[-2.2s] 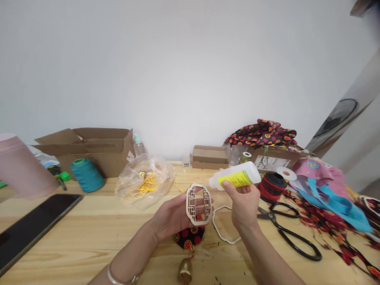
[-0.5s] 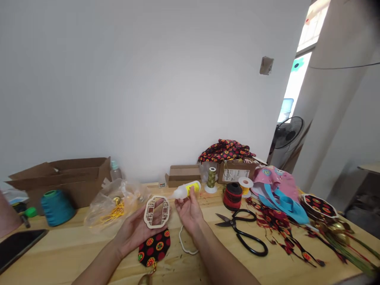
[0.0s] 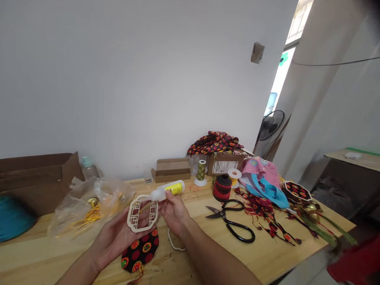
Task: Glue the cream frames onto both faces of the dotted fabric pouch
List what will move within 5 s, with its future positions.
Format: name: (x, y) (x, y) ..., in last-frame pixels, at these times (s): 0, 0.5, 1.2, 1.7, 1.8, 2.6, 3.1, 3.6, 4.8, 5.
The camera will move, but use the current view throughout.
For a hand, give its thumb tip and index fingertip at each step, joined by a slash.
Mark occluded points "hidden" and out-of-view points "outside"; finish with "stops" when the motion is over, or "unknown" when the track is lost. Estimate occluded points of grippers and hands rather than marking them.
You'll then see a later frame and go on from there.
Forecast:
cream lattice frame: (142, 214) (146, 222) stops
glue bottle with yellow label: (168, 190) (176, 184) (185, 193) (190, 190) stops
left hand: (132, 205)/(148, 199) (139, 211)/(155, 205) (143, 209)/(152, 206) (145, 210)/(156, 206) (145, 211)/(156, 207) (147, 211)/(157, 208) (145, 209)/(156, 205) stops
right hand: (166, 190)/(165, 189) (175, 180)/(175, 181) (168, 197)/(182, 184) unknown

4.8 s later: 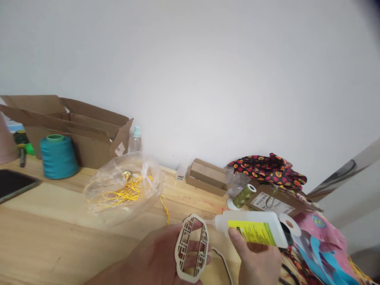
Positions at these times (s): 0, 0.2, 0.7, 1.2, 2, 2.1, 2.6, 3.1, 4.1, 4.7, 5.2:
cream lattice frame: (192, 248) (192, 247) (192, 248) (194, 251) (194, 252) (196, 254) (193, 249) (193, 250) (195, 253) (195, 252) (189, 236)
glue bottle with yellow label: (251, 228) (250, 228) (251, 227) (249, 231) (250, 232) (251, 234) (251, 232) (252, 233) (253, 236) (251, 238) (244, 214)
left hand: (186, 224)/(202, 227) (187, 224)/(202, 226) (186, 225)/(202, 227) (188, 226)/(203, 229) (191, 231)/(206, 234) (192, 233)/(209, 235) (187, 226)/(202, 228) (189, 229)/(202, 230) (192, 232)/(208, 237) (194, 227)/(210, 234) (181, 215)/(197, 216)
right hand: (230, 223)/(237, 219) (230, 224)/(237, 218) (231, 224)/(238, 217) (228, 225)/(238, 218) (229, 225)/(241, 217) (229, 226)/(241, 217) (231, 226)/(239, 223) (231, 225)/(239, 223) (230, 227)/(242, 217) (228, 229)/(236, 226) (249, 208)/(240, 203)

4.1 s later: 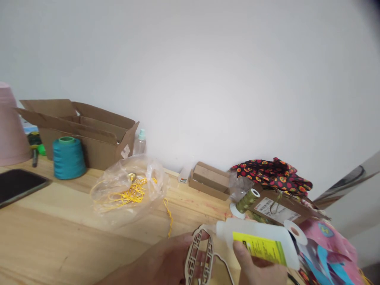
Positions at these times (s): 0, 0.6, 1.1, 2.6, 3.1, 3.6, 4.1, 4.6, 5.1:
cream lattice frame: (199, 257) (199, 257) (193, 240) (183, 224) stops
glue bottle with yellow label: (258, 242) (256, 244) (248, 219) (233, 209) (232, 210) (231, 210) (231, 211) (242, 209) (231, 212)
left hand: (196, 235)/(212, 241) (198, 231)/(214, 239) (185, 218)/(200, 219) (173, 208)/(192, 204) (175, 209)/(192, 206) (176, 209)/(192, 204) (177, 210)/(192, 207) (174, 208)/(190, 204) (176, 209)/(194, 205)
right hand: (234, 232)/(247, 222) (232, 234)/(240, 231) (253, 213)/(245, 208) (212, 205)/(225, 195) (209, 207)/(225, 194) (209, 206)/(224, 195) (210, 205)/(222, 197) (222, 202)/(234, 194) (209, 207)/(223, 198)

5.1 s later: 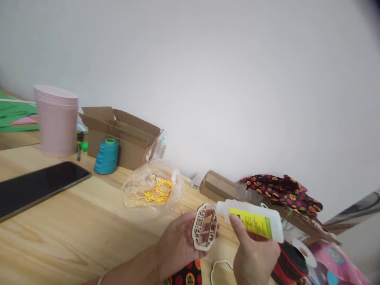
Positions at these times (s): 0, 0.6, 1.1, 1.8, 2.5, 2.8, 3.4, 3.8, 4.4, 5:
cream lattice frame: (205, 226) (205, 226) (205, 225) (205, 225) (203, 221) (202, 222) (203, 222) (201, 220) (208, 227) (209, 228)
glue bottle with yellow label: (250, 219) (249, 220) (244, 222) (245, 222) (240, 223) (240, 222) (240, 223) (267, 215) (273, 243) (269, 243)
left hand: (199, 211)/(213, 209) (199, 213)/(212, 210) (198, 210)/(210, 212) (197, 211)/(211, 213) (196, 207)/(209, 208) (195, 207)/(208, 208) (195, 208)/(208, 208) (193, 204)/(208, 206) (201, 211)/(219, 218) (202, 212)/(219, 216)
right hand: (231, 213)/(241, 206) (228, 215)/(240, 207) (225, 217)/(236, 209) (224, 218)/(235, 208) (221, 218)/(228, 211) (221, 217)/(228, 212) (220, 222)/(228, 208) (258, 210)/(262, 202) (251, 233)/(269, 220) (249, 235)/(264, 219)

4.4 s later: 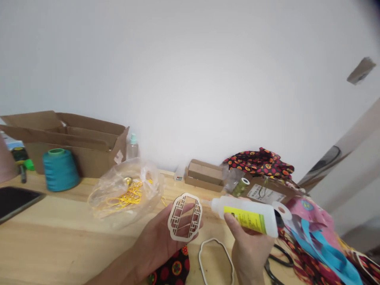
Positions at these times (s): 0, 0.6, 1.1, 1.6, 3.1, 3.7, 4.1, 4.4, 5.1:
glue bottle with yellow label: (245, 215) (240, 216) (239, 215) (237, 216) (243, 218) (239, 220) stops
right hand: (224, 211)/(241, 194) (221, 213)/(236, 195) (221, 214)/(235, 194) (218, 214)/(233, 194) (222, 215)/(243, 194) (217, 219)/(236, 196) (218, 218)/(235, 195) stops

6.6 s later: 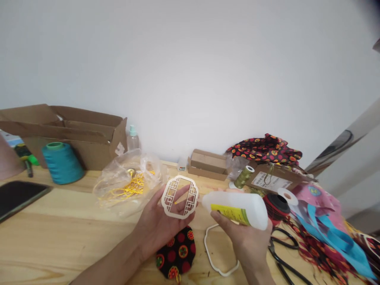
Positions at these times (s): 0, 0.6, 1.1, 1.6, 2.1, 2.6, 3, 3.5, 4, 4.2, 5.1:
cream lattice frame: (179, 197) (182, 200) (180, 200) (179, 199) (179, 199) (180, 202) (183, 205) (183, 204) (192, 218) stops
glue bottle with yellow label: (235, 208) (240, 205) (240, 206) (239, 208) (237, 209) (239, 207) (241, 207) (243, 209) (239, 212) (242, 210) (237, 213)
left hand: (172, 186)/(190, 185) (173, 188)/(193, 190) (172, 187)/(192, 190) (172, 185)/(193, 190) (172, 185)/(193, 190) (174, 186)/(194, 191) (176, 188)/(197, 194) (177, 189)/(197, 194) (187, 198)/(207, 205) (185, 196)/(205, 203) (185, 196)/(203, 204)
right hand: (215, 209)/(228, 190) (219, 206)/(233, 184) (219, 207)/(233, 185) (218, 209)/(234, 185) (216, 211)/(232, 184) (218, 209)/(237, 183) (219, 208)/(239, 181) (220, 209)/(239, 184) (216, 210)/(234, 186) (219, 208)/(238, 185) (216, 207)/(233, 187)

